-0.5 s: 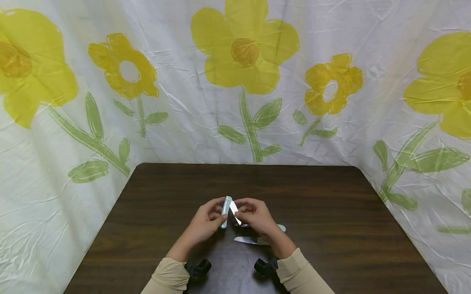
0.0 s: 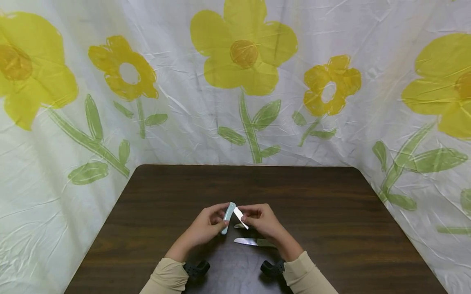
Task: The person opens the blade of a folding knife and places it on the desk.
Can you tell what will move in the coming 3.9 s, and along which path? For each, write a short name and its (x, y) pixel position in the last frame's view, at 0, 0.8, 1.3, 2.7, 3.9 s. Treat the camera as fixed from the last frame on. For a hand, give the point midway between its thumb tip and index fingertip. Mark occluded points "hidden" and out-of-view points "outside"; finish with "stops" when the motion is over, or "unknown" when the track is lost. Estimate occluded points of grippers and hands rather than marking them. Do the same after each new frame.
light blue folding knife: (232, 212) (238, 219) (238, 229) (238, 239) (241, 215)
left hand: (227, 214) (231, 221) (230, 229) (229, 237) (230, 215)
right hand: (236, 214) (245, 221) (245, 230) (245, 238) (253, 213)

